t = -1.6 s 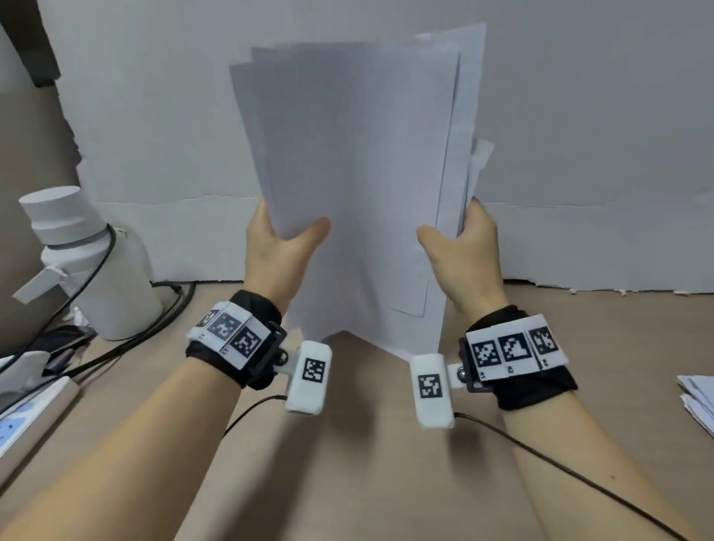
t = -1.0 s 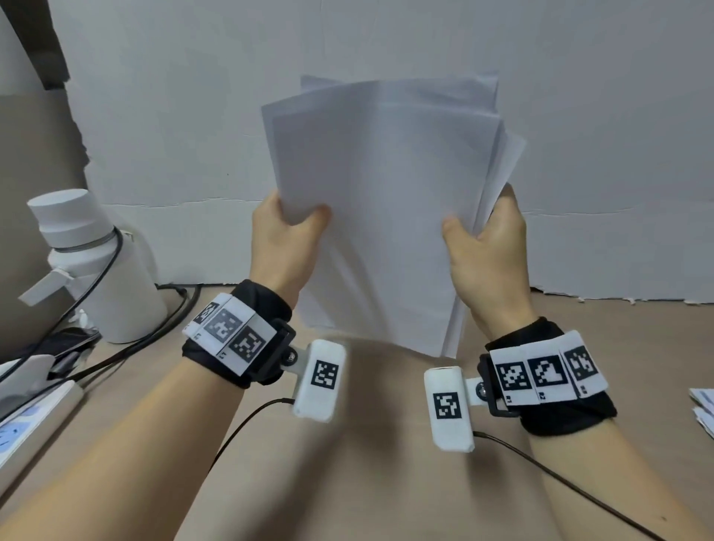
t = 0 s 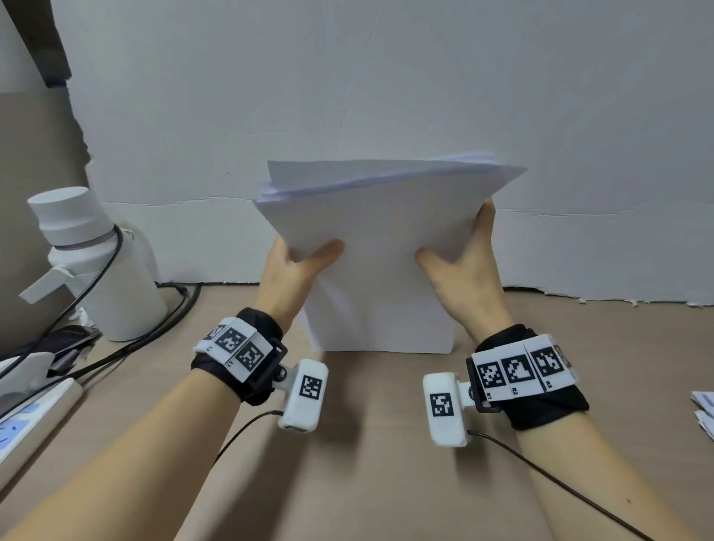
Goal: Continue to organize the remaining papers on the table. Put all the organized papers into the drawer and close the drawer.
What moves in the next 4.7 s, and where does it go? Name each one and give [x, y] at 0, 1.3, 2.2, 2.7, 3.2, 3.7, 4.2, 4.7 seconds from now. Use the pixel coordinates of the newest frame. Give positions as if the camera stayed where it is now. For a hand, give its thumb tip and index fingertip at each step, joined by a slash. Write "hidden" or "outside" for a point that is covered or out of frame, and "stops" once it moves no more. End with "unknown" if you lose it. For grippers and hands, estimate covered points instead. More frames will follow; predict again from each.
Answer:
stack of white paper sheets: [382, 254] [393, 250] [388, 213] [390, 274] [390, 269] [389, 269] [475, 242] outside
left hand: [341, 243]/[325, 222] [354, 243]/[347, 225] [290, 240]/[283, 231] [318, 268]/[313, 251] [316, 273]/[317, 261] [314, 299]/[322, 284] [368, 259]/[339, 246] [698, 364]/[685, 320]
right hand: [424, 253]/[461, 194] [444, 252]/[455, 219] [454, 254]/[456, 241] [473, 272]/[472, 257] [472, 273]/[466, 256] [466, 284]/[457, 274] [565, 283]/[558, 275] outside

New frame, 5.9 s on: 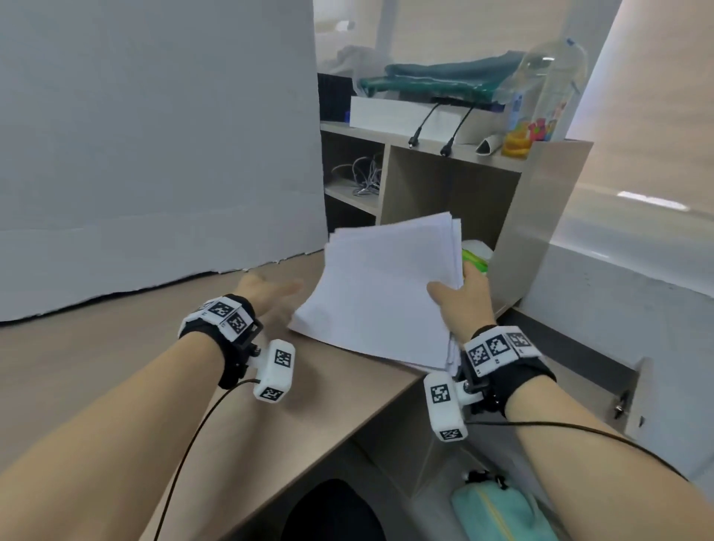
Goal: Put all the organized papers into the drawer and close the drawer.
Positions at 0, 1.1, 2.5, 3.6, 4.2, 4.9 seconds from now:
stack of white paper sheets: [385, 290] [97, 321] [64, 251] [64, 321] outside [64, 276]
second pile of white paper: [396, 299] [122, 312] [95, 246] [101, 315] [23, 181] [95, 276]
left hand: [300, 280]/[266, 283] outside outside outside outside outside
right hand: [433, 287]/[438, 271] [212, 281]/[220, 264] [161, 248]/[165, 242] [78, 276]/[73, 254] [64, 179]/[67, 162] [127, 273]/[137, 257]

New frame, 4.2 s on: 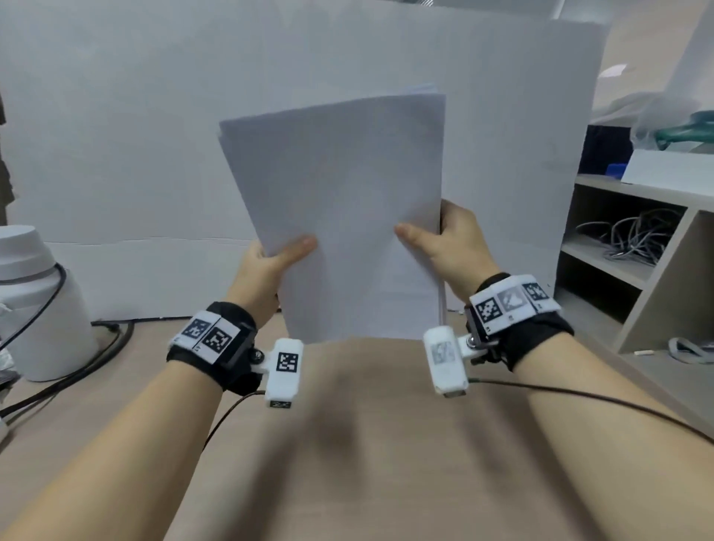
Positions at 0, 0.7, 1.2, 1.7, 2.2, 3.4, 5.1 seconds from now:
stack of white paper sheets: [351, 218] [363, 293] [361, 298] [407, 234] [571, 251] outside outside
second pile of white paper: [351, 218] [363, 293] [361, 295] [407, 234] [572, 251] outside outside
left hand: [321, 243]/[313, 232] [329, 281]/[318, 270] [331, 304]/[324, 288] [362, 252]/[354, 226] [530, 296]/[499, 270] outside outside
right hand: [399, 224]/[403, 212] [400, 301]/[406, 288] [393, 311]/[401, 296] [440, 268]/[457, 263] [688, 348]/[655, 327] outside outside

